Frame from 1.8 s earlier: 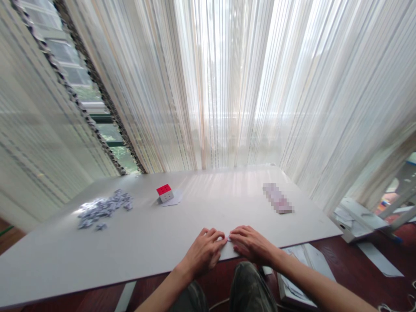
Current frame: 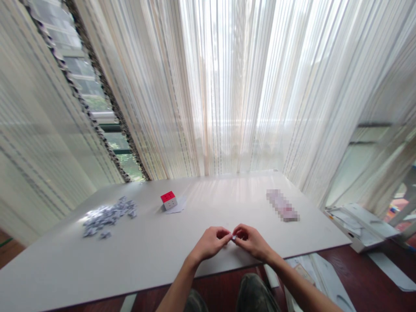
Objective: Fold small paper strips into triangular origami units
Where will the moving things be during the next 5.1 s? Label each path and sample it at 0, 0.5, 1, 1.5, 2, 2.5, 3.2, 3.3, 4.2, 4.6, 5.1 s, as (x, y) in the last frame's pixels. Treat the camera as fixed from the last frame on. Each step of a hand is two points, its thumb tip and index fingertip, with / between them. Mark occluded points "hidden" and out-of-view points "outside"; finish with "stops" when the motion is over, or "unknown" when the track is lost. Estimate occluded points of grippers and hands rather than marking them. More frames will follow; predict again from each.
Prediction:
small folded paper origami unit: (233, 237) (225, 211) stops
left hand: (231, 236)/(232, 238) (225, 211)/(224, 210) (223, 212)/(224, 211) (223, 213)/(223, 211) (222, 212)/(224, 214) (223, 213)/(224, 214) stops
right hand: (234, 240)/(233, 238) (229, 210)/(228, 207) (228, 212)/(228, 209) (226, 215)/(225, 210) (226, 215)/(225, 212) (227, 214)/(226, 214) (228, 213)/(224, 214) (227, 213)/(224, 214) stops

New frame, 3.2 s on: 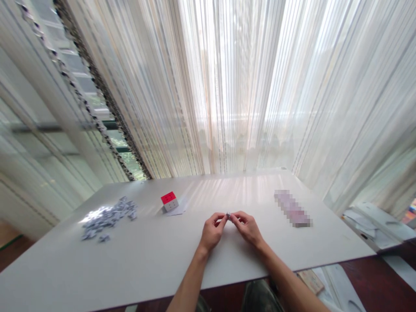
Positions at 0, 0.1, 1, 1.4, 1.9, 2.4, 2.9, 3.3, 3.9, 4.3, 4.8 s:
right hand: (232, 216)/(228, 217) (232, 216)/(228, 217) (232, 217)/(229, 217) (232, 216)/(231, 217) (232, 216)/(231, 218) (232, 216)/(232, 219) (229, 220)/(228, 221) (230, 220)/(230, 222) (230, 220)/(229, 225) stops

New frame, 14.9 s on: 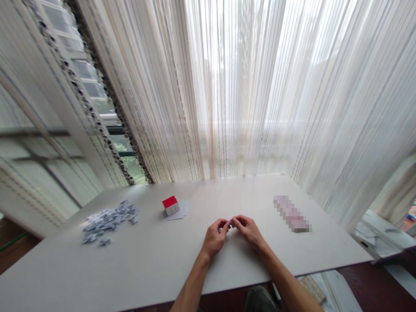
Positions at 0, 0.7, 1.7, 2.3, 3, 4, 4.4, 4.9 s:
small folded paper origami unit: (231, 223) (232, 219) (265, 193) (267, 190) (270, 197) stops
red-topped puzzle cube: (171, 206) (171, 206) (171, 206) (171, 206) hidden (160, 206) (162, 205) (169, 208)
white square paper sheet: hidden hidden hidden hidden (178, 213) (177, 212) (181, 212) (215, 206)
right hand: (233, 221)/(231, 226) (237, 219)/(236, 220) (265, 193)/(265, 191) (266, 190)/(266, 188) (185, 226)/(183, 217) (181, 217)/(184, 208) (190, 207)/(191, 207) (221, 207)/(223, 201)

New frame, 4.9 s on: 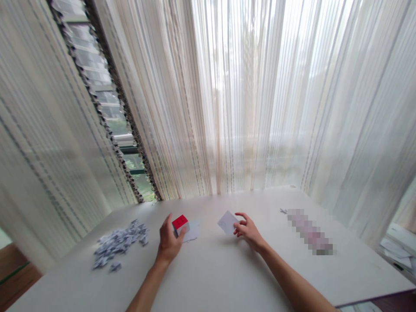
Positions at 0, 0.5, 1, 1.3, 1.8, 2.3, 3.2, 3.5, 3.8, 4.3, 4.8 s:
white square paper sheet: (228, 223) (234, 220) (234, 213) (236, 211) (236, 214) (235, 212) (237, 221) (236, 221) (237, 222) (235, 223) (235, 226)
left hand: (186, 227)/(175, 215) (233, 218)/(233, 220) (230, 217)/(227, 208) (234, 219)/(233, 215) (234, 216)/(228, 209) (233, 215)/(234, 214) (237, 218)/(237, 219) (235, 217)/(237, 219) (235, 217)/(237, 223) stops
right hand: (234, 223)/(235, 217) (243, 216)/(240, 215) (240, 220)/(238, 218) (241, 216)/(240, 217) (242, 215)/(242, 210) (241, 215)/(240, 219) (240, 218)/(237, 220) (239, 218)/(238, 222) (239, 218)/(238, 223) (238, 220)/(238, 225) (238, 222)/(239, 228)

